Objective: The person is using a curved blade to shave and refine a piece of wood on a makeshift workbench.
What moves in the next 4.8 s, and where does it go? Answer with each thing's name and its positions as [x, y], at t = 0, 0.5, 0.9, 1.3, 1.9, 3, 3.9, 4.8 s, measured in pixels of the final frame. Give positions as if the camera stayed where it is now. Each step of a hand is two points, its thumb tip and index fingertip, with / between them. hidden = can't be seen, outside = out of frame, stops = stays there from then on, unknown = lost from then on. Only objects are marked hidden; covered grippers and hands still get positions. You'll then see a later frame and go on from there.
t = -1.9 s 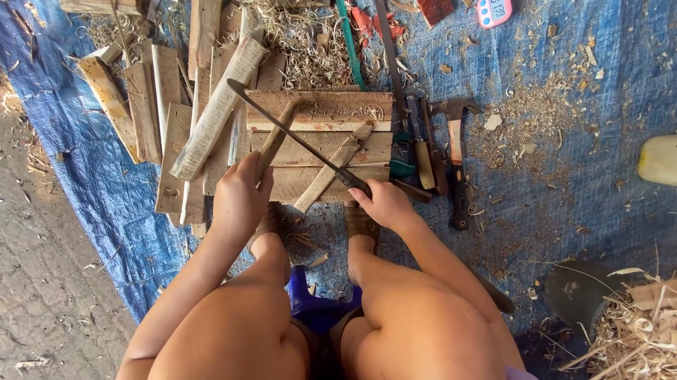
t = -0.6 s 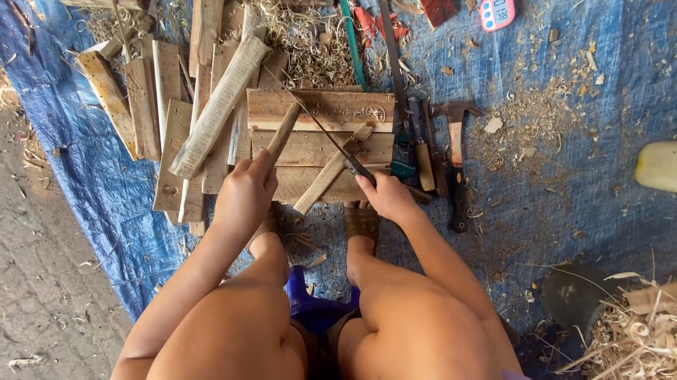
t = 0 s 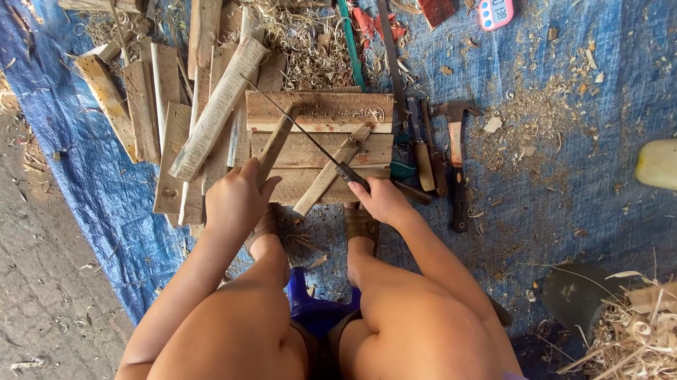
long curved blade with dark handle: [326, 154] [333, 153] [328, 155] [316, 163] [333, 151] [335, 162] [328, 157] [327, 168]
left hand: [277, 183]/[257, 165] [272, 181]/[256, 175] [273, 181]/[254, 181] [271, 178]/[252, 191] [266, 174]/[248, 197] [262, 170]/[248, 192] [251, 162]/[243, 191] [253, 158]/[241, 185]
right hand: [353, 181]/[363, 190] [355, 185]/[366, 195] [354, 184]/[367, 195] [347, 194]/[364, 198] [358, 184]/[371, 191] [354, 187]/[364, 202] [349, 188]/[362, 196] [350, 199]/[368, 202]

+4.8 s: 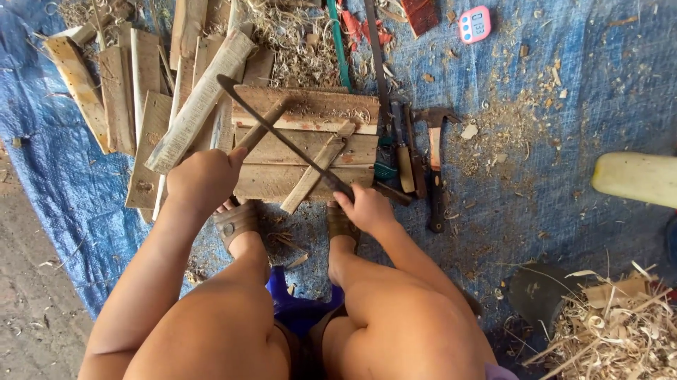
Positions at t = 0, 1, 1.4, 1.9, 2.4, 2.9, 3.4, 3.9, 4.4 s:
long curved blade with dark handle: [312, 165] [327, 163] [324, 160] [319, 151] [319, 161] [322, 161] [325, 151] [325, 150] [316, 155]
left hand: [239, 150]/[225, 178] [252, 149]/[241, 142] [250, 148]/[240, 149] [252, 148]/[243, 147] [244, 147]/[236, 143] [254, 153]/[244, 145] [260, 149]/[247, 151] stops
right hand: [334, 195]/[352, 200] [338, 190]/[350, 198] [337, 186]/[348, 200] [337, 182]/[346, 197] [337, 188]/[346, 201] [343, 187]/[349, 197] [348, 178]/[354, 195] [348, 183]/[355, 197] [340, 189]/[352, 202]

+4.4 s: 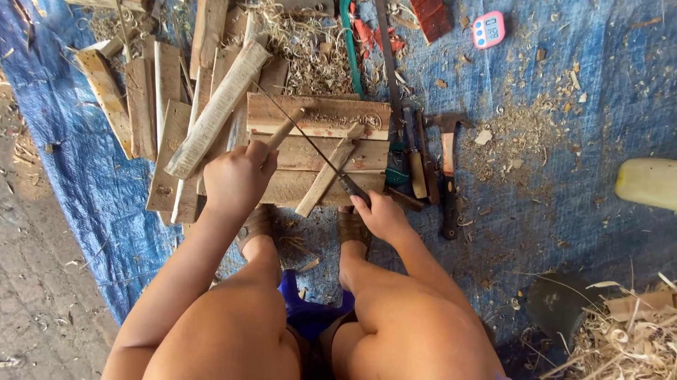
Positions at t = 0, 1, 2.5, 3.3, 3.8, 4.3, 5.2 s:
long curved blade with dark handle: [328, 161] [331, 160] [342, 154] [333, 158] [327, 163] [338, 156] [328, 162]

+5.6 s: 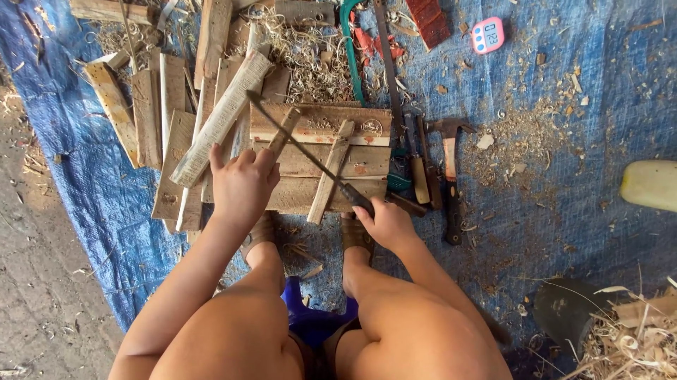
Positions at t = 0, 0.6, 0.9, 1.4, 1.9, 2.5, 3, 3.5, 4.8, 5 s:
long curved blade with dark handle: [327, 172] [342, 164] [345, 161] [339, 162] [324, 174] [341, 161] [327, 167] [332, 170] [326, 170] [321, 174]
left hand: [273, 167]/[264, 165] [272, 167]/[266, 164] [273, 168]/[267, 162] [270, 165]/[264, 166] [270, 168]/[266, 165] [275, 167]/[263, 171] [271, 170]/[261, 173] [265, 167]/[249, 174] [277, 170]/[260, 183] [277, 170]/[261, 183]
right hand: [356, 209]/[371, 214] [359, 201]/[375, 211] [362, 198]/[378, 208] [359, 198]/[376, 211] [355, 206]/[374, 215] [359, 194]/[374, 198] [350, 202]/[365, 209] [350, 198]/[362, 208] [355, 201]/[366, 199] [351, 208]/[365, 204]

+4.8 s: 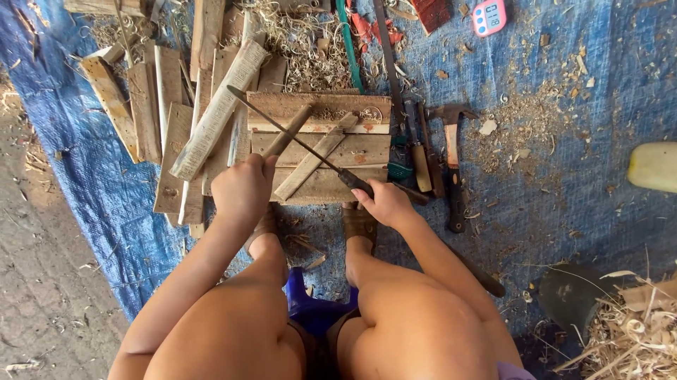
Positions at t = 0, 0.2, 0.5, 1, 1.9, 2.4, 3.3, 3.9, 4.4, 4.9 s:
long curved blade with dark handle: [325, 160] [320, 164] [323, 162] [320, 168] [360, 146] [349, 150] [350, 148] [343, 145] [342, 145] [344, 153]
narrow wooden stick: [286, 136] [286, 135] [283, 134] [285, 135] [238, 132] [240, 149] [244, 177] stops
flat pale wooden slat: [315, 157] [315, 157] [315, 157] [315, 157] [315, 157] [315, 157] [327, 145] [306, 126] [307, 128] [306, 134]
left hand: [275, 161]/[258, 175] [275, 161]/[259, 175] [272, 160]/[256, 175] [279, 160]/[261, 177] [206, 153]/[225, 165] [190, 158]/[190, 161] [322, 185]/[302, 168] [281, 165]/[273, 165] [286, 162]/[275, 163] [284, 159]/[271, 164]
right hand: [354, 191]/[366, 189] [350, 197]/[365, 194] [350, 195]/[363, 199] [348, 201]/[363, 199] [375, 179]/[372, 195] [368, 182]/[371, 194] [367, 179]/[369, 192] [366, 180]/[370, 188] [368, 188]/[374, 189] [361, 183]/[368, 194]

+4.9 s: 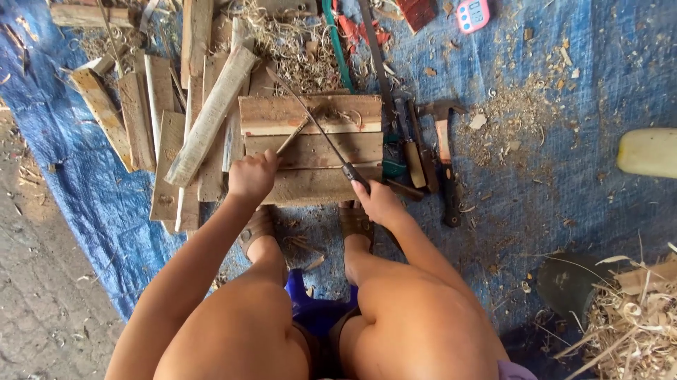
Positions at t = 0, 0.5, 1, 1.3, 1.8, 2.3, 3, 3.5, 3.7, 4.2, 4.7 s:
long curved blade with dark handle: [336, 152] [340, 151] [324, 139] [335, 144] [332, 140] [336, 151] [334, 149] [339, 155] [338, 154] [340, 154] [343, 138]
left hand: [278, 161]/[265, 166] [278, 161]/[265, 166] [276, 162]/[268, 167] [272, 162]/[266, 167] [275, 162]/[267, 165] [279, 165]/[267, 168] [278, 176]/[272, 181] [275, 172]/[272, 176] [273, 171]/[271, 176] [272, 168]/[268, 170] [277, 171]/[271, 172]
right hand: [355, 181]/[363, 192] [362, 178]/[367, 197] [352, 180]/[363, 176] [353, 174]/[360, 184] [352, 174]/[358, 191] [353, 180]/[365, 196] [356, 182]/[362, 199] [357, 182]/[369, 193] [357, 183]/[361, 196] [363, 180]/[366, 203] [357, 180]/[360, 210]

